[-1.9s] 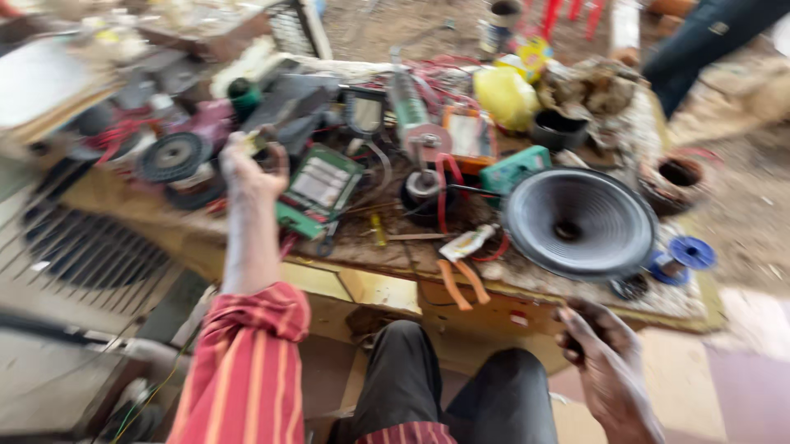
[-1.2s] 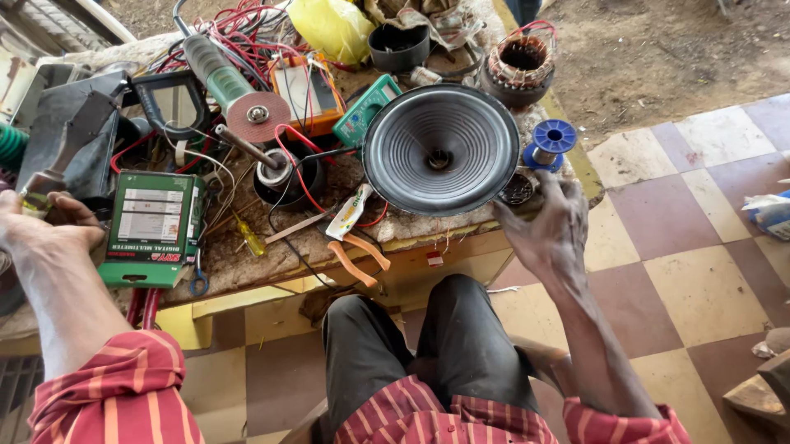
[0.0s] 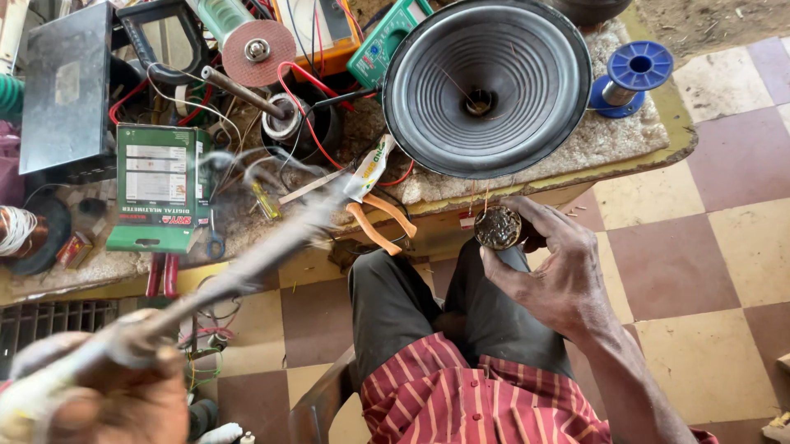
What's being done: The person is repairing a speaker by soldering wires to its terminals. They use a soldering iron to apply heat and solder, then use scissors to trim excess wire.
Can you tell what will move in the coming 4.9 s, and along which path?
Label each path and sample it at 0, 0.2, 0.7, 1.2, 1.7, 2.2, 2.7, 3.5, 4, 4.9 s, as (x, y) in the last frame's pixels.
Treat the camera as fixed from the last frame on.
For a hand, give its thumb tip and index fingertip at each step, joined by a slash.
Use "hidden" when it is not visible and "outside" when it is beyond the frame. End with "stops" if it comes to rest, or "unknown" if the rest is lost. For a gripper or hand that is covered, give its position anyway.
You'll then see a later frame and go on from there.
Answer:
soldering iron with taped handle: (160, 323) (273, 329) (343, 304) (353, 301) (358, 299) (368, 299) (365, 295) (360, 285) (359, 296) (344, 302)
left hand: (77, 387)/(80, 358) (231, 381)/(210, 327) (307, 355)/(288, 309) (324, 349)/(302, 303) (331, 343)/(310, 299) (336, 349)/(325, 299) (329, 346)/(319, 296) (324, 337)/(319, 286) (326, 345)/(317, 298) (310, 356)/(292, 308)
right hand: (487, 252)/(505, 198) (483, 254)/(498, 199) (486, 254)/(501, 196) (483, 256)/(498, 198) (483, 257)/(499, 199) (486, 259)/(498, 202) (487, 261)/(497, 202) (499, 259)/(496, 205) (500, 259)/(495, 205) (486, 259)/(489, 204)

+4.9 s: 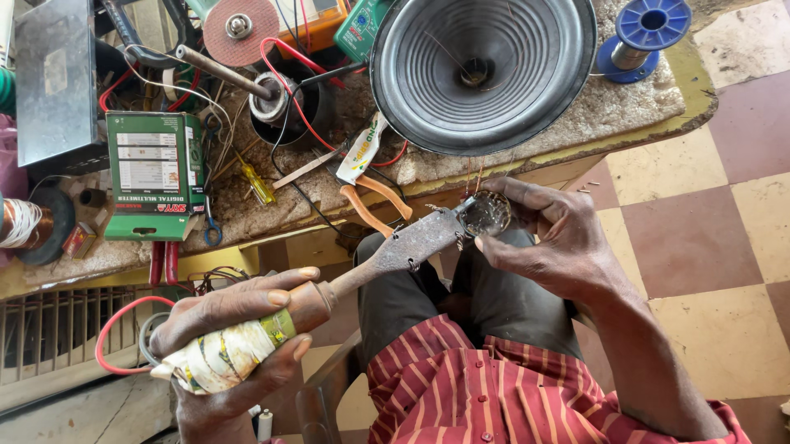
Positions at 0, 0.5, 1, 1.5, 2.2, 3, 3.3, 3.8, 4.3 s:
soldering iron with taped handle: (332, 290) (342, 277) (337, 280) (338, 285) (333, 278) (367, 236) (368, 238) (370, 248) (374, 251)
small round blue flux tin: (486, 213) (487, 212) (486, 212) (486, 214) (483, 211) (498, 177) stops
left hand: (299, 345)/(277, 297) (309, 331)/(292, 281) (305, 330)/(285, 283) (302, 340)/(287, 289) (300, 333)/(282, 281) (340, 276)/(323, 239) (342, 277)/(325, 240) (345, 285)/(325, 252) (352, 297)/(331, 258)
right hand: (485, 241)/(488, 183) (482, 247)/(487, 183) (483, 240)/(482, 184) (484, 243)/(483, 185) (481, 238)/(483, 181) (488, 207)/(500, 152) (486, 208)/(500, 149) (487, 200)/(496, 146) (489, 209)/(497, 151)

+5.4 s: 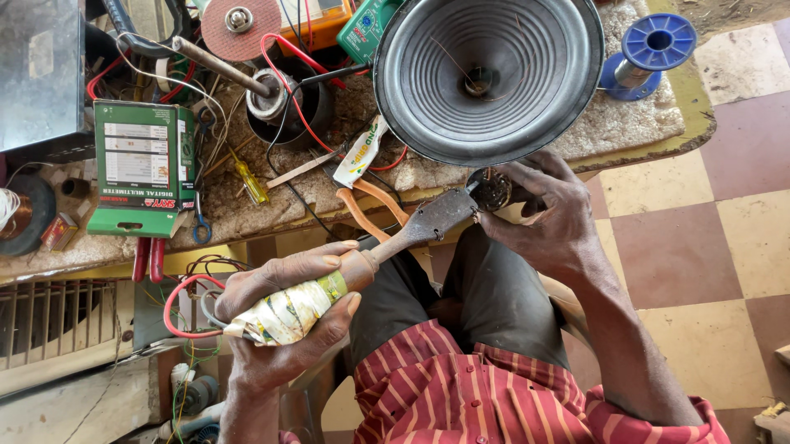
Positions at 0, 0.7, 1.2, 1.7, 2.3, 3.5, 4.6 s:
soldering iron with taped handle: (374, 257) (380, 266) (379, 266) (379, 266) (380, 266) (372, 279) (384, 275)
left hand: (353, 301)/(333, 259) (358, 313)/(342, 274) (359, 313)/(341, 275) (358, 311)/(342, 274) (361, 314)/(342, 275) (356, 320)/(333, 289) (367, 320)/(347, 281)
right hand: (485, 217)/(493, 162) (484, 217)/(493, 163) (485, 218)/(492, 163) (485, 219)/(492, 165) (500, 189)/(502, 164) (496, 174)/(500, 166) (501, 169)/(500, 167)

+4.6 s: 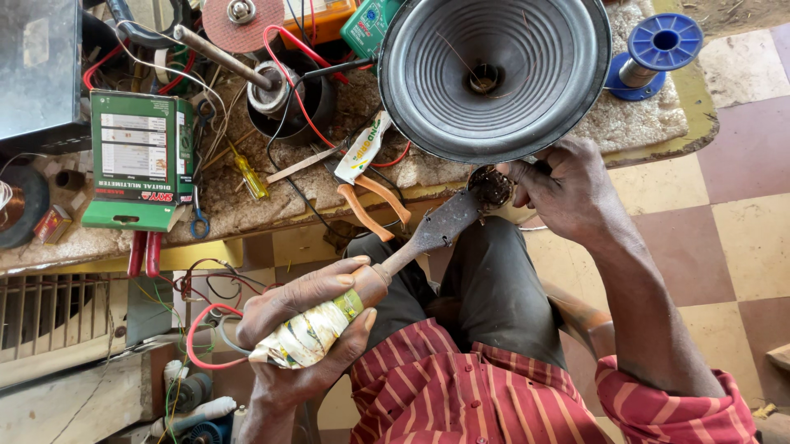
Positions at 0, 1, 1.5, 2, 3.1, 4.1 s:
right hand: (503, 167)/(502, 165) (503, 168)/(504, 164) (535, 143)/(504, 129) (530, 146)/(512, 134) (503, 164)/(496, 160) (503, 163)/(496, 160)

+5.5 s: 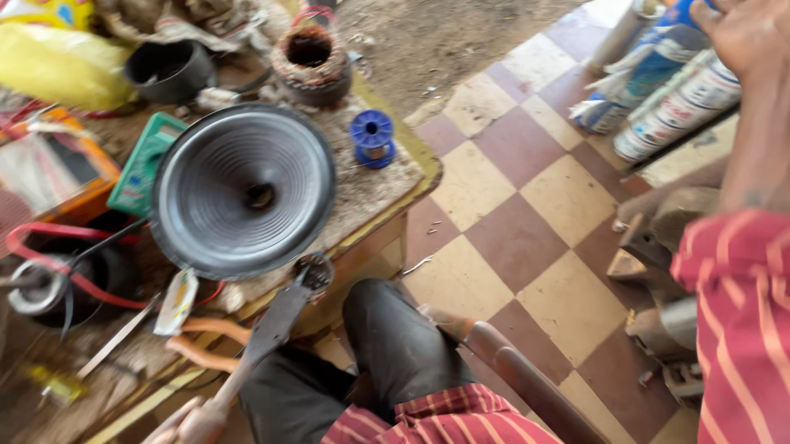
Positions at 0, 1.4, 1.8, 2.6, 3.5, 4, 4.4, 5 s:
soldering iron with taped handle: (225, 400) (228, 388) (228, 394) (220, 410) (220, 392) (225, 376) (229, 374) (222, 390)
left hand: (232, 393)/(202, 364) (227, 440)/(182, 418) outside/(180, 428) outside outside/(166, 429) (220, 430)/(174, 407) (224, 427)/(179, 404) outside/(170, 419)
right hand: outside (316, 254)/(311, 242) (316, 251)/(313, 238) (318, 254)/(326, 240) (326, 239)/(332, 229) (323, 242)/(322, 229) stops

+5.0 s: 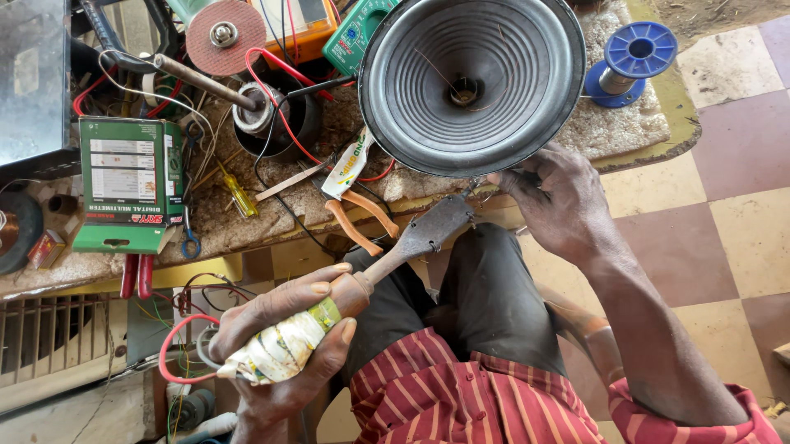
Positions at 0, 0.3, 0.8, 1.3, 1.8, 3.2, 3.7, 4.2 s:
soldering iron with taped handle: (367, 279) (364, 286) (326, 321) (111, 337) outside hidden hidden hidden
left hand: (349, 325)/(322, 283) (348, 330)/(320, 291) (305, 371)/(269, 336) (48, 431)/(11, 399) outside unknown
right hand: (492, 177)/(500, 157) (493, 178)/(501, 163) (498, 203)/(500, 182) (563, 243)/(592, 226) (629, 277)/(643, 257) (636, 348)/(624, 354) (635, 340)/(621, 351) (622, 343)/(618, 338)

